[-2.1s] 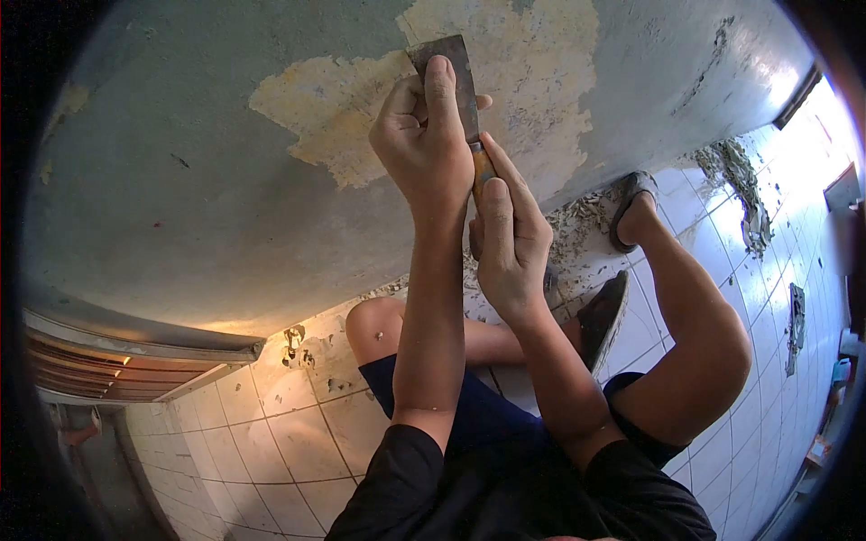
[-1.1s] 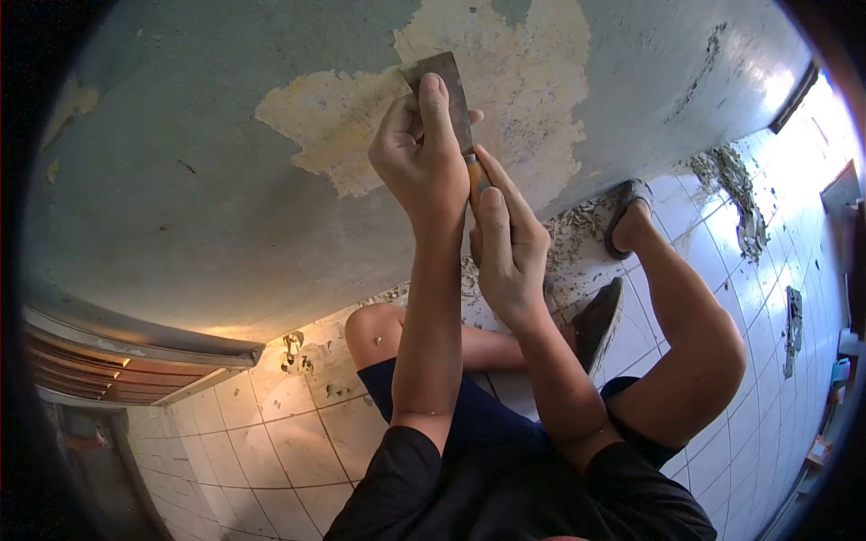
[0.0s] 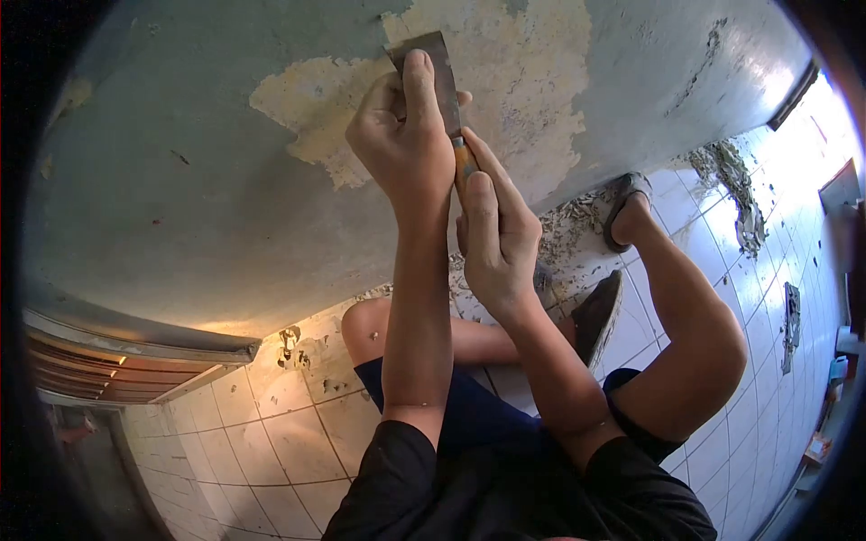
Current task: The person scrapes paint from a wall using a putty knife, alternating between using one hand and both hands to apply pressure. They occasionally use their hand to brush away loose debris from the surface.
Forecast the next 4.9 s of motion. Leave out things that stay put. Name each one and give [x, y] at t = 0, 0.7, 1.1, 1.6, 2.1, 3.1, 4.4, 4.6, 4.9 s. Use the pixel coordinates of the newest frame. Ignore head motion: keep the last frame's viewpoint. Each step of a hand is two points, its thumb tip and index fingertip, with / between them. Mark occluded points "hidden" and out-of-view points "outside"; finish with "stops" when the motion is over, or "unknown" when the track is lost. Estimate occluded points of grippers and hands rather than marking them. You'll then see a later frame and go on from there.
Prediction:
putty knife with wooden handle: [455, 130] [445, 121] [449, 146] [441, 113] [426, 92] [421, 122] [409, 143] [405, 142] [402, 142]
left hand: [416, 55]/[442, 93] [406, 51]/[435, 73] [409, 75]/[438, 99] [401, 38]/[433, 63] [385, 24]/[407, 31] [376, 47]/[402, 57] [360, 70]/[392, 104] [355, 65]/[388, 106] [351, 68]/[388, 100]
right hand: [479, 177]/[469, 138] [468, 173]/[462, 131] [469, 191]/[464, 150] [472, 164]/[464, 118] [458, 149]/[446, 103] [452, 170]/[444, 123] [434, 191]/[432, 145] [430, 194]/[428, 144] [426, 183]/[417, 142]

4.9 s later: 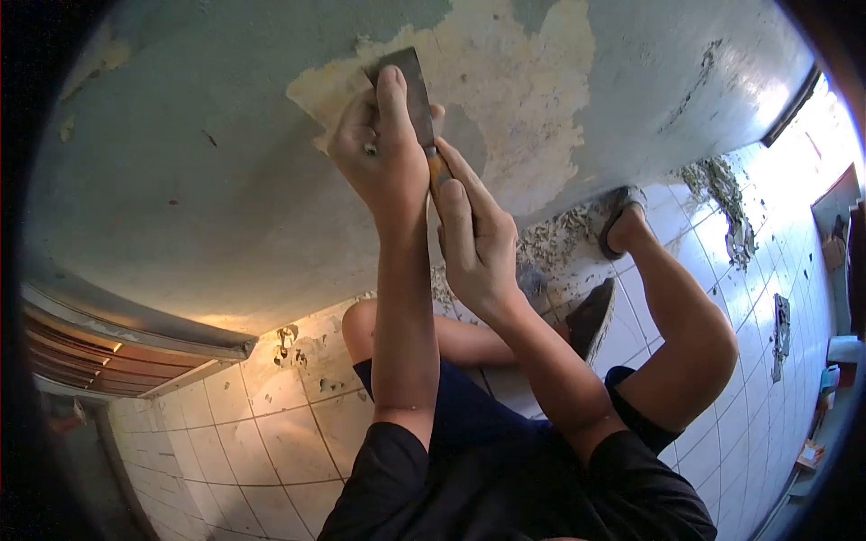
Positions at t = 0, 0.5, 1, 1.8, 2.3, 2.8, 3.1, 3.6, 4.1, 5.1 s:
putty knife with wooden handle: [428, 142] [430, 125] [555, 154] [551, 222] [557, 203] [615, 1] [624, 79] [618, 108] [570, 107] [569, 114]
left hand: [388, 71]/[418, 103] [386, 54]/[416, 95] [551, 185]/[542, 181] [542, 202]/[557, 255] [545, 220]/[554, 238] [573, 26]/outside outside [559, 12]/[516, 7] [575, 58]/[567, 92] [565, 59]/[563, 96]
right hand: [448, 180]/[439, 144] [458, 170]/[448, 132] [577, 184]/[575, 193] [550, 230]/[561, 196] [565, 179]/[553, 194] outside [611, 51]/[595, 65] [618, 72]/[597, 89] [575, 72]/[554, 101] [575, 75]/[553, 109]

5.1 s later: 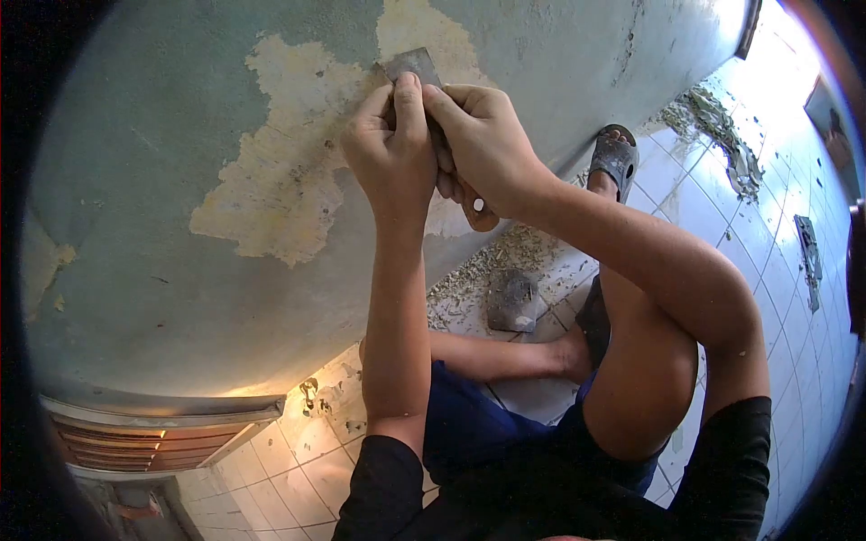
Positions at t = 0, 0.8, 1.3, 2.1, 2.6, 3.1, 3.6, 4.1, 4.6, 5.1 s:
putty knife with wooden handle: [441, 135] [437, 120] [432, 122] [429, 117] [425, 119] [422, 115] [421, 129] [420, 137] [418, 131] [413, 71]
left hand: [408, 77]/[429, 116] [403, 56]/[425, 97] [400, 58]/[418, 103] [396, 53]/[411, 97] [392, 51]/[413, 94] [384, 50]/[404, 94] [384, 64]/[406, 103] [379, 74]/[398, 115] [376, 61]/[398, 104] outside/[394, 38]
right hand: [430, 88]/[423, 138] [426, 70]/[420, 120] [422, 73]/[417, 123] [417, 66]/[412, 116] [414, 64]/[410, 117] [410, 65]/[412, 117] [402, 78]/[410, 132] [400, 89]/[409, 142] [404, 77]/[409, 130] [399, 20]/[402, 74]

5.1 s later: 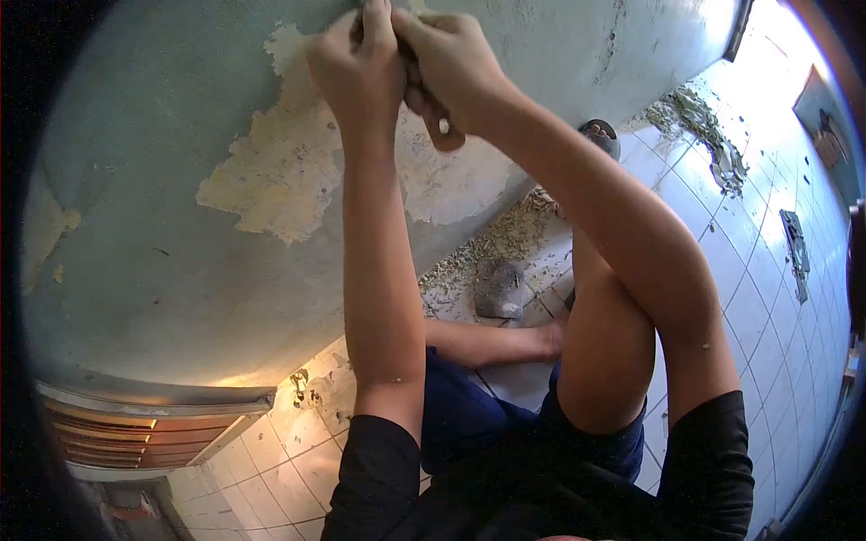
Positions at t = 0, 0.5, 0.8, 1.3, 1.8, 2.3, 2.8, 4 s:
putty knife with wooden handle: [410, 61] [430, 88] [428, 91] [429, 60] [436, 65] [484, 86] [480, 160] [457, 216]
left hand: outside/[395, 32] [399, 22]/[410, 57] [400, 25]/[411, 60] outside/[402, 34] [416, 0]/[415, 34] [443, 96]/[459, 103] [494, 191]/[521, 180] [450, 208]/[456, 207]
right hand: [400, 17]/[400, 63] [418, 40]/[414, 85] [416, 39]/[409, 84] [420, 16]/[414, 60] [423, 18]/[422, 64] [463, 63]/[473, 82] [457, 159]/[461, 146] [462, 216]/[474, 219]

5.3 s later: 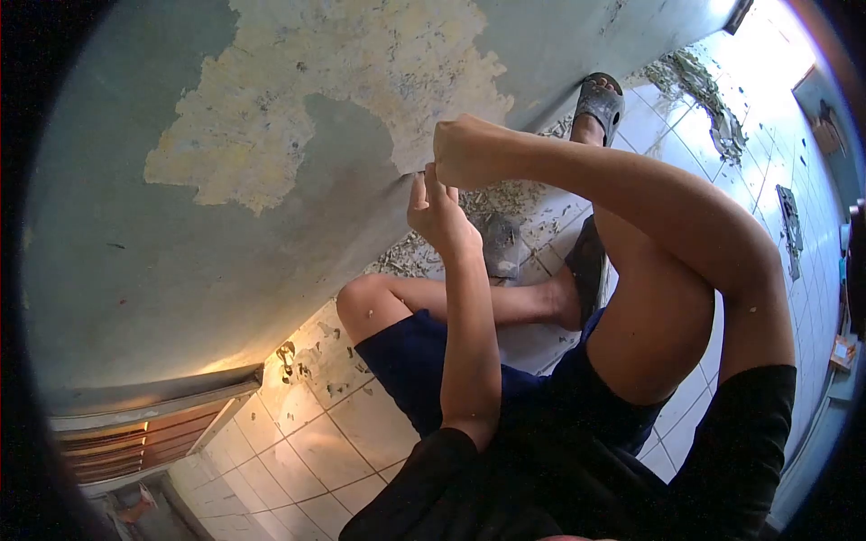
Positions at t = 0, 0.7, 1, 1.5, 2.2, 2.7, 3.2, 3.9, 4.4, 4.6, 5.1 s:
putty knife with wooden handle: [440, 173] [441, 180] [448, 170] [448, 175] [451, 182] [445, 178] [502, 173] [499, 131] [497, 129] [498, 129] [497, 107]
left hand: [431, 163]/[440, 174] [440, 177]/[437, 171] [438, 168]/[442, 166] [442, 165]/[447, 168] [444, 175]/[448, 179] [442, 172]/[442, 172] [484, 168]/[482, 165] [499, 90]/[486, 91] [496, 93]/[489, 96] [497, 93]/[489, 96] [502, 71]/[493, 77]
right hand: [447, 174]/[457, 169] [445, 182]/[453, 181] [447, 171]/[461, 169] [455, 179]/[462, 173] [459, 187]/[467, 182] [457, 186]/[467, 182] [518, 211]/[521, 201] [490, 130]/[495, 161] [491, 131]/[495, 151] [487, 144]/[498, 147] [487, 129]/[489, 133]

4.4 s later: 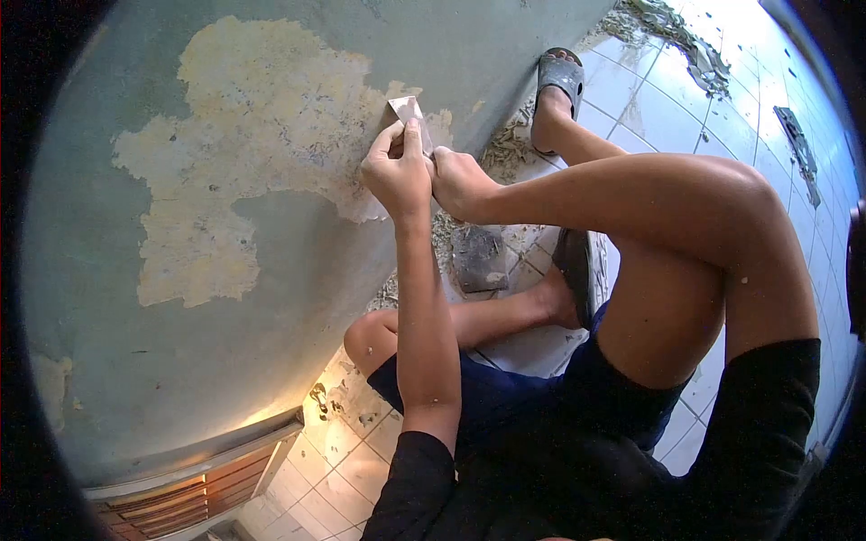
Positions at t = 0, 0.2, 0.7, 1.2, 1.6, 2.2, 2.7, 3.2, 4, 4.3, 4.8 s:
putty knife with wooden handle: [428, 156] [429, 154] [419, 133] [407, 152] [385, 158] [385, 107] [424, 53] [421, 46] [430, 23] [428, 1] [426, 36]
left hand: [411, 121]/[408, 125] [410, 122]/[408, 126] [402, 100]/[401, 107] [371, 123]/[372, 130] [350, 135]/[361, 139] [413, 156]/[436, 176] [456, 85]/[456, 117] [453, 81]/[447, 109] [464, 52]/[456, 84] [457, 35]/[453, 68] [465, 68]/[464, 98]
right hand: [421, 160]/[437, 174] [426, 172]/[441, 169] [422, 156]/[428, 158] [415, 181]/[439, 168] [381, 173]/[405, 180] [363, 82]/[381, 110] [411, 5]/[399, 30] [407, 1]/[402, 24] outside/[413, 1] outside outside/[410, 17]

